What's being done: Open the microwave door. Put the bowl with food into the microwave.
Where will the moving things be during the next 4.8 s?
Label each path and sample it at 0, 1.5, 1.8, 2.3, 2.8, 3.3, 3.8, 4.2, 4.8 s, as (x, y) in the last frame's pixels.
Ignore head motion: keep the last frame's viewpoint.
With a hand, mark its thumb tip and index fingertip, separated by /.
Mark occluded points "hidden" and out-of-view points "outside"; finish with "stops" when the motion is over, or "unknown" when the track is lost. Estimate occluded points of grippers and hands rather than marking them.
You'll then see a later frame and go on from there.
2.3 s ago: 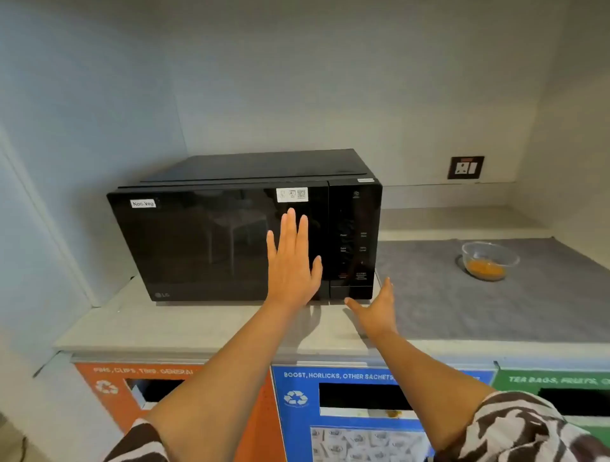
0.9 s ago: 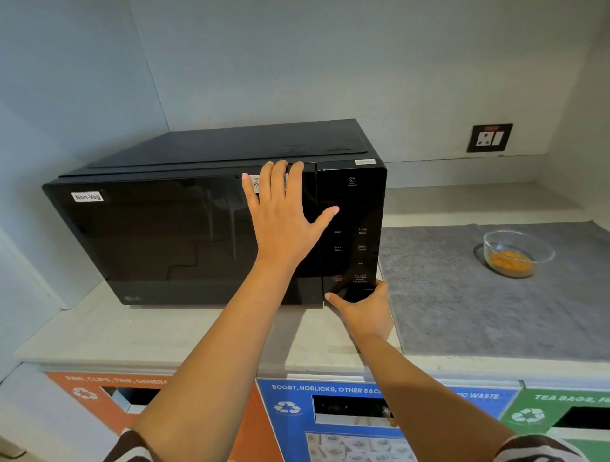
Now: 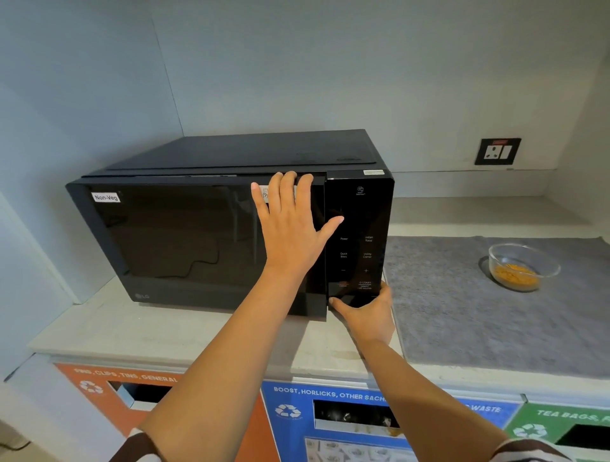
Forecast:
black microwave door: (205, 246) outside outside outside outside outside outside outside hidden
left hand: (339, 212)/(301, 180) (123, 375)/(73, 344) outside outside outside (23, 352)/outside (303, 347)/(290, 331) (421, 321)/(412, 310) (501, 297)/(490, 282)
right hand: (330, 295)/(371, 280) (263, 456)/(308, 421) outside/(282, 434) outside/(281, 434) (258, 461)/(305, 418) (284, 439)/(328, 402) (371, 376)/(405, 352) (474, 329)/(500, 314) (569, 308)/(591, 304)

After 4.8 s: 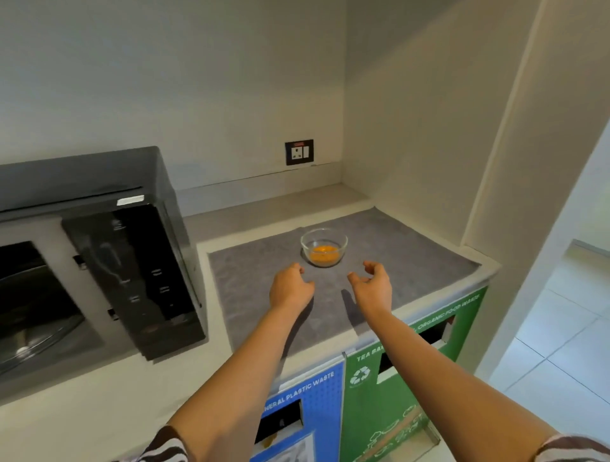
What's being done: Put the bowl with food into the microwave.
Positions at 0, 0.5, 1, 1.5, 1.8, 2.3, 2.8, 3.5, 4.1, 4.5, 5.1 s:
glass bowl with orange food: (324, 248) (324, 248) (324, 249) (325, 248) (325, 249) (326, 250) (325, 244) (323, 265) (294, 309) (256, 330) (162, 369)
left hand: (309, 280)/(301, 269) (304, 249)/(296, 244) (296, 232)/(306, 240) (296, 232)/(308, 240) (296, 240)/(309, 241) (301, 241)/(309, 242) (297, 234)/(307, 236) (289, 254)/(296, 253) (254, 302)/(261, 295) (205, 325)/(220, 313) (92, 369)/(124, 351)
right hand: (350, 273)/(363, 263) (348, 244)/(354, 250) (350, 235)/(341, 254) (353, 246)/(335, 244) (357, 249)/(343, 250) (356, 251)/(344, 248) (349, 241)/(338, 240) (354, 260)/(338, 258) (329, 295)/(318, 294) (290, 307)/(286, 311) (197, 350)/(200, 351)

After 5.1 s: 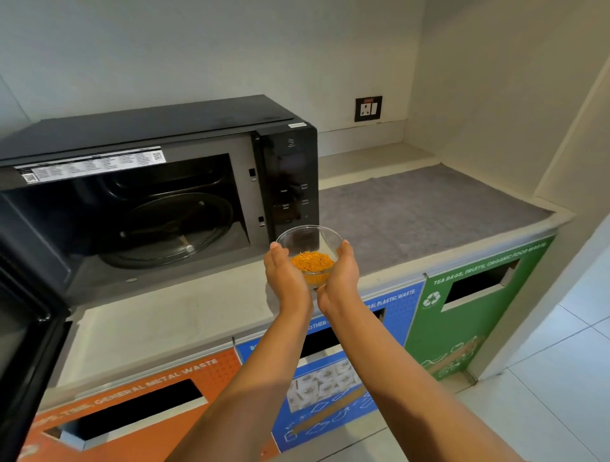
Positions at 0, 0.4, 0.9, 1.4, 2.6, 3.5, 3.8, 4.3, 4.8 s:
glass bowl with orange food: (311, 256) (250, 265) (203, 246) (179, 221) (162, 215) (160, 214) (160, 215) (161, 214) (156, 215)
left hand: (274, 246)/(281, 242) (209, 259)/(220, 252) (159, 240)/(172, 237) (134, 213)/(148, 215) (110, 204)/(132, 210) (109, 199)/(134, 206) (109, 198)/(133, 205) (108, 197)/(129, 205) (114, 203)/(127, 209)
right hand: (339, 243)/(329, 251) (279, 251)/(274, 258) (229, 231)/(228, 240) (203, 200)/(199, 209) (183, 197)/(184, 204) (180, 197)/(177, 205) (178, 197)/(177, 206) (180, 194)/(187, 203) (185, 193)/(192, 196)

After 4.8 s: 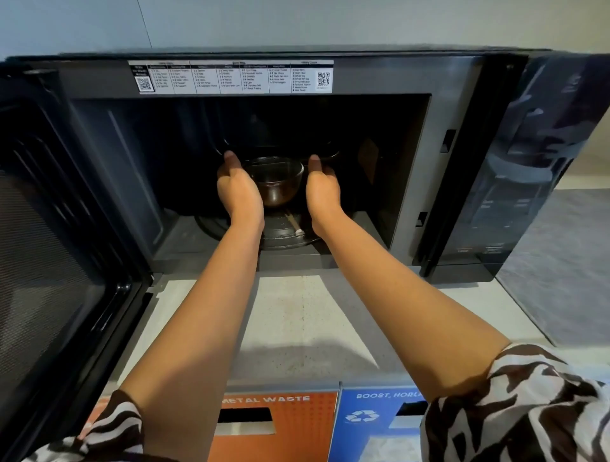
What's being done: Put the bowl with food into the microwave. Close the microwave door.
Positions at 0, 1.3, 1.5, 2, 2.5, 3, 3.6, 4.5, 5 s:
black microwave door: (55, 267) (55, 267) (55, 267) (55, 267) (55, 267) (55, 267) (66, 282) (239, 251) (251, 216)
left hand: (228, 154)/(243, 165) (311, 184)/(313, 174) (333, 207)/(332, 194) (468, 269)/(416, 227) (420, 313)/(323, 224) (63, 311)/outside unknown
right hand: (313, 158)/(314, 166) (367, 183)/(362, 183) (387, 203)/(379, 200) (508, 275)/(465, 257) outside/(534, 337) outside/(488, 386) outside/(375, 448) unknown

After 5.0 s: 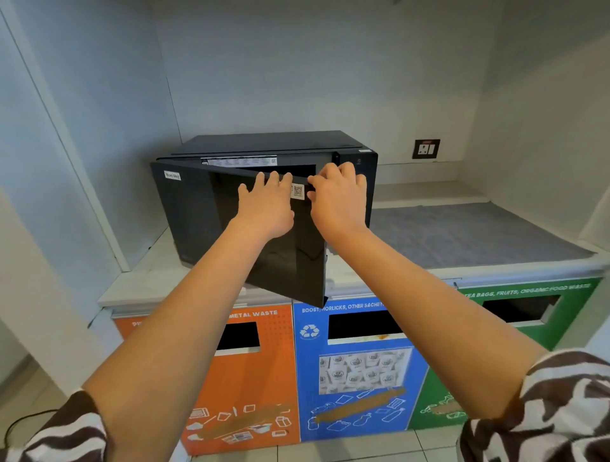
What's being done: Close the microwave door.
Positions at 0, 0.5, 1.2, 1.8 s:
black microwave door: (243, 229) (246, 219) (245, 209) (246, 210)
left hand: (291, 209)/(287, 167) (306, 197)/(303, 158) (309, 173)/(307, 140) (311, 178)/(309, 145)
right hand: (312, 188)/(313, 174) (329, 175)/(327, 162) (328, 162)/(327, 151) (331, 161)/(328, 151)

